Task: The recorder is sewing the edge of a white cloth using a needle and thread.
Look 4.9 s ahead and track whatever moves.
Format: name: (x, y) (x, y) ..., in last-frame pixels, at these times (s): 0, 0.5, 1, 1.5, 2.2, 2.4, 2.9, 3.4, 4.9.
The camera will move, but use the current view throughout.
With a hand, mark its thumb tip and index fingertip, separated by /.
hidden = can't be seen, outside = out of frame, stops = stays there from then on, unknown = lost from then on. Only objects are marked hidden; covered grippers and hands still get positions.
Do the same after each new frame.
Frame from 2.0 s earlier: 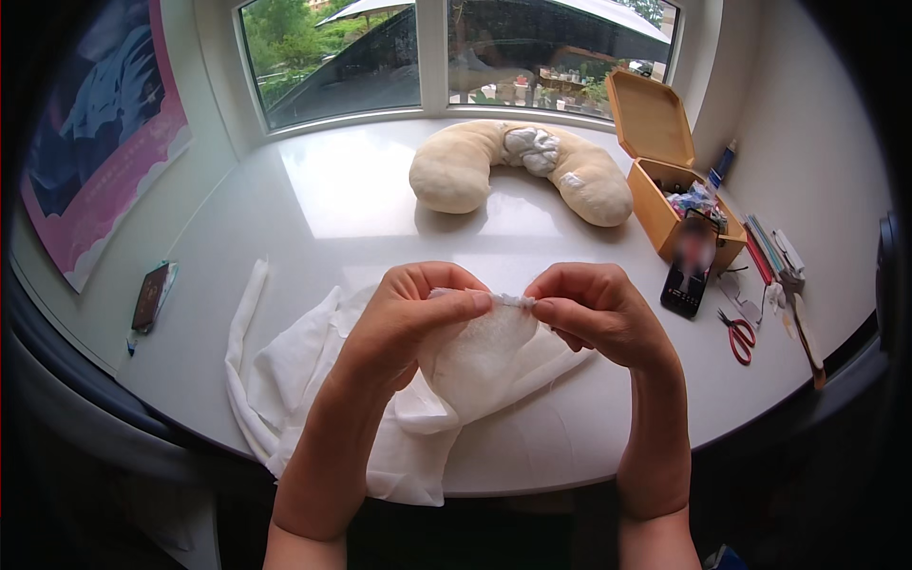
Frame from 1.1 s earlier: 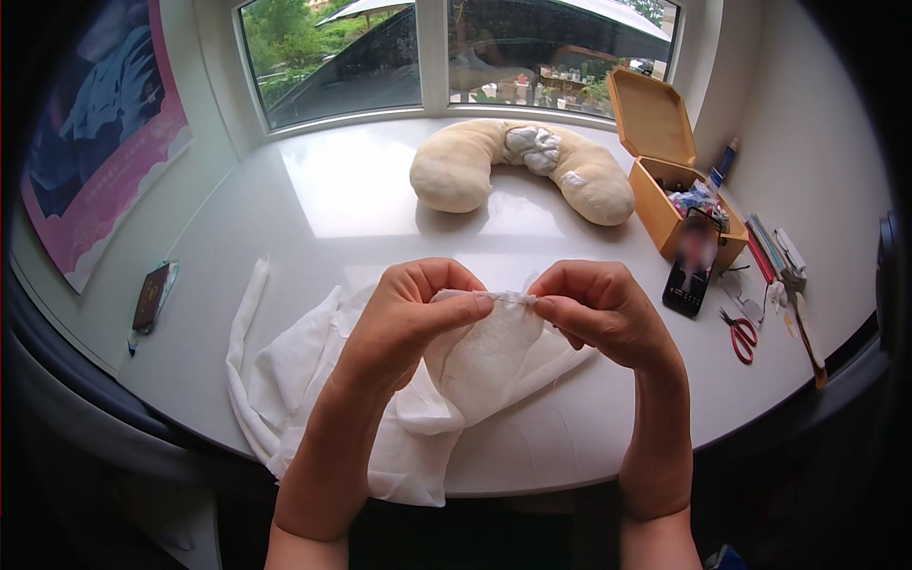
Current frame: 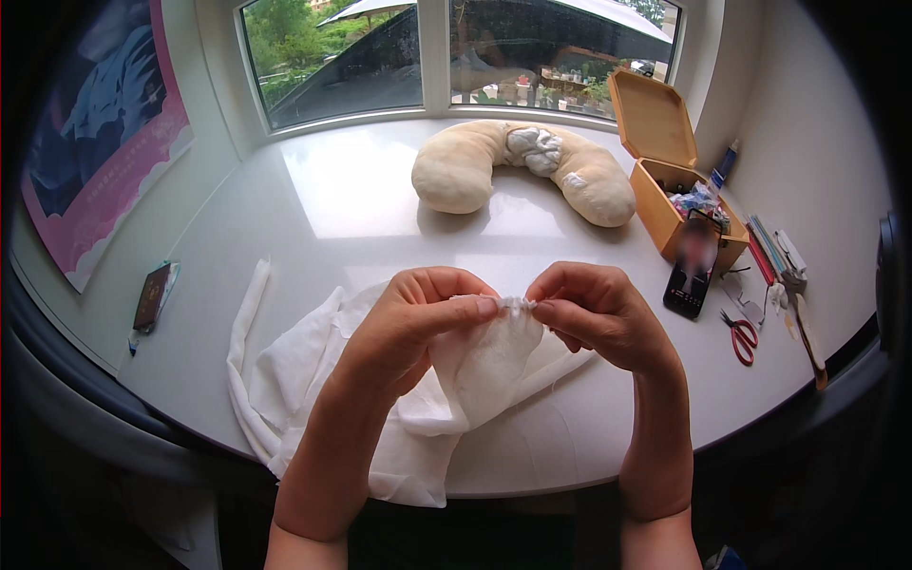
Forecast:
sewing needle with white thread: (519, 304) (527, 301) (535, 293) (523, 299) (520, 298) (523, 299) (524, 307) (522, 311) (522, 301)

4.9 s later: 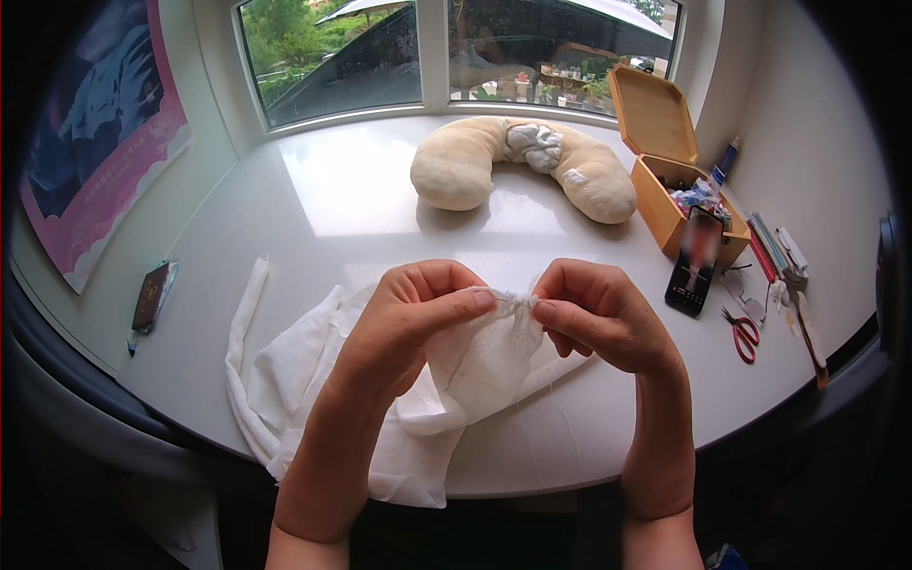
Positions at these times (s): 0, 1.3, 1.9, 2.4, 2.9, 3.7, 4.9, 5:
sewing needle with white thread: (523, 299) (522, 301) (517, 302) (526, 306) (530, 311) (540, 291) (526, 294) (527, 294)

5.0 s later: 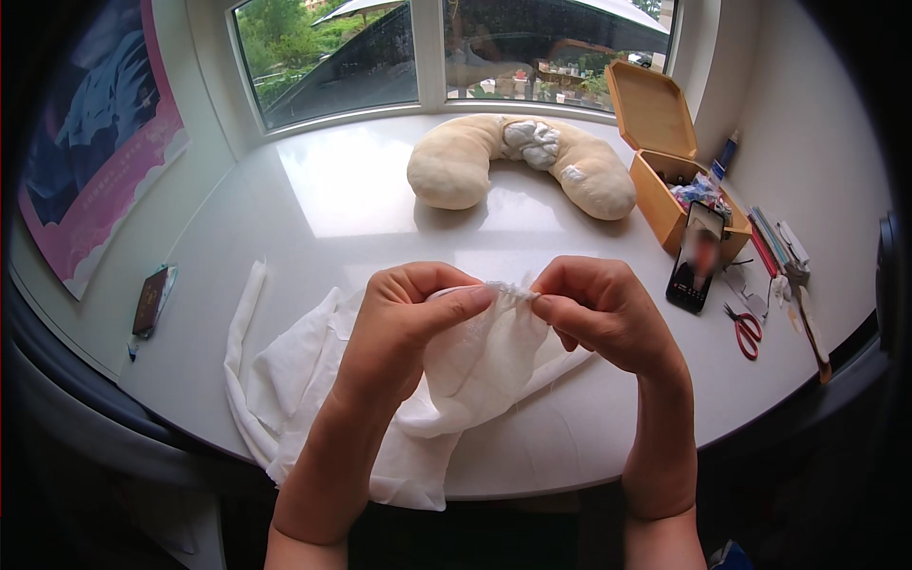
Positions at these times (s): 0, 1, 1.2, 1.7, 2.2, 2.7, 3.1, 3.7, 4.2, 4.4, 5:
sewing needle with white thread: (524, 294) (520, 309) (528, 301) (527, 298) (518, 301) (528, 303) (523, 312) (522, 304) (494, 299) (488, 318) (664, 480)
left hand: (489, 296)/(490, 292) (494, 302)/(501, 309) (491, 303)/(489, 295) (491, 303)/(486, 297) (493, 308)/(490, 304) (488, 299)/(492, 298) (493, 305)/(500, 311) (504, 310)/(504, 312) (494, 296)/(495, 296) (487, 291)/(489, 297) (448, 255)/(449, 257)
right hand: (536, 302)/(536, 316) (536, 316)/(531, 321) (543, 307)/(542, 316) (543, 305)/(543, 315) (536, 311)/(539, 320) (541, 308)/(540, 317) (539, 318)/(534, 324) (535, 308)/(522, 283) (507, 307)/(509, 290) (499, 327)/(502, 322) (710, 482)/(698, 480)

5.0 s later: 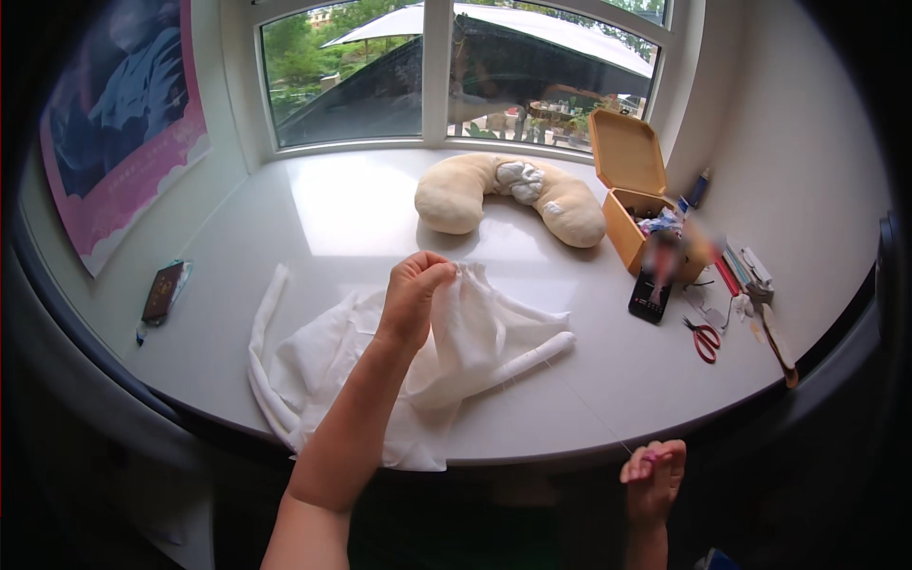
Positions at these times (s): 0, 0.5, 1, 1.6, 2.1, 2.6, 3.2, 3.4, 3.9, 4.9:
white cloth: (420, 363) (421, 363) (419, 363) (415, 365) (423, 352) (431, 353) (434, 353) stops
sewing needle with white thread: (631, 455) (742, 486) (745, 494) (584, 338) hidden hidden hidden hidden hidden hidden
left hand: (451, 266)/(452, 267) (441, 260)/(443, 259) (431, 257)/(439, 256) (427, 256)/(437, 257) (406, 245)/(416, 246) (414, 247)/(421, 247) (427, 256)/(432, 248) (429, 256)/(439, 246) (443, 279)/(449, 267) (442, 252)/(446, 260)
right hand: (673, 454)/(662, 454) (759, 495)/(757, 485) (765, 501)/(765, 491) (586, 338)/(580, 325) (533, 270)/(528, 280) (550, 264)/(545, 275) (556, 258)/(546, 277) (555, 259)/(547, 278) (560, 254)/(552, 274) (566, 249)/(558, 270)

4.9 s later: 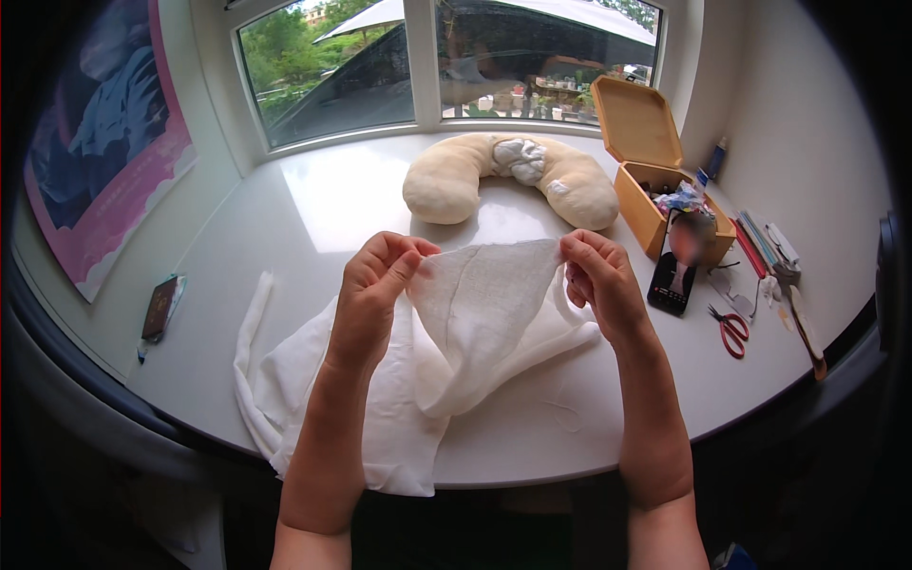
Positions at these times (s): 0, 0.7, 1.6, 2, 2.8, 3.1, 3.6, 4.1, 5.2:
white cloth: (420, 365) (421, 365) (420, 367) (416, 394) (425, 385) (424, 386) (422, 384) (422, 388) (416, 378)
sewing needle with white thread: hidden hidden hidden hidden (500, 304) (516, 286) (554, 253) hidden hidden
left hand: (418, 250)/(424, 259) (367, 230)/(375, 242) (390, 270)/(387, 259) (490, 310)/(493, 249) (469, 283)/(474, 293) (468, 285)/(473, 294) (471, 285)/(476, 296) (482, 292)/(490, 301) (456, 305)/(450, 288)
right hand: (569, 236)/(560, 261) (567, 236)/(559, 261) (559, 240)/(553, 261) (532, 276)/(527, 300) (506, 294)/(504, 307) (526, 273)/(517, 289) (560, 244)/(552, 257) (512, 287)/(503, 285) (578, 232)/(570, 248)

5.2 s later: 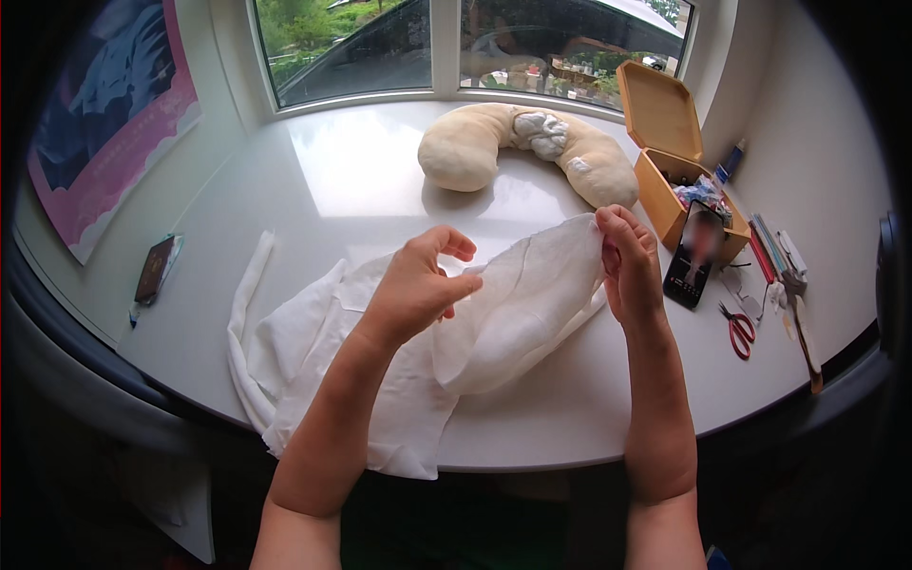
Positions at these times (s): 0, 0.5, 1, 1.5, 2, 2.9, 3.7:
left hand: (474, 277)/(467, 259) (433, 249)/(438, 256) (420, 207)/(428, 221) (369, 199)/(372, 210) (361, 203)/(360, 225) (494, 259)/(495, 247) (467, 242)/(469, 252)
right hand: (606, 212)/(597, 228) (615, 209)/(609, 228) (600, 213)/(596, 232) (603, 208)/(595, 229) (604, 209)/(597, 227) (625, 215)/(608, 235) (622, 215)/(607, 232)

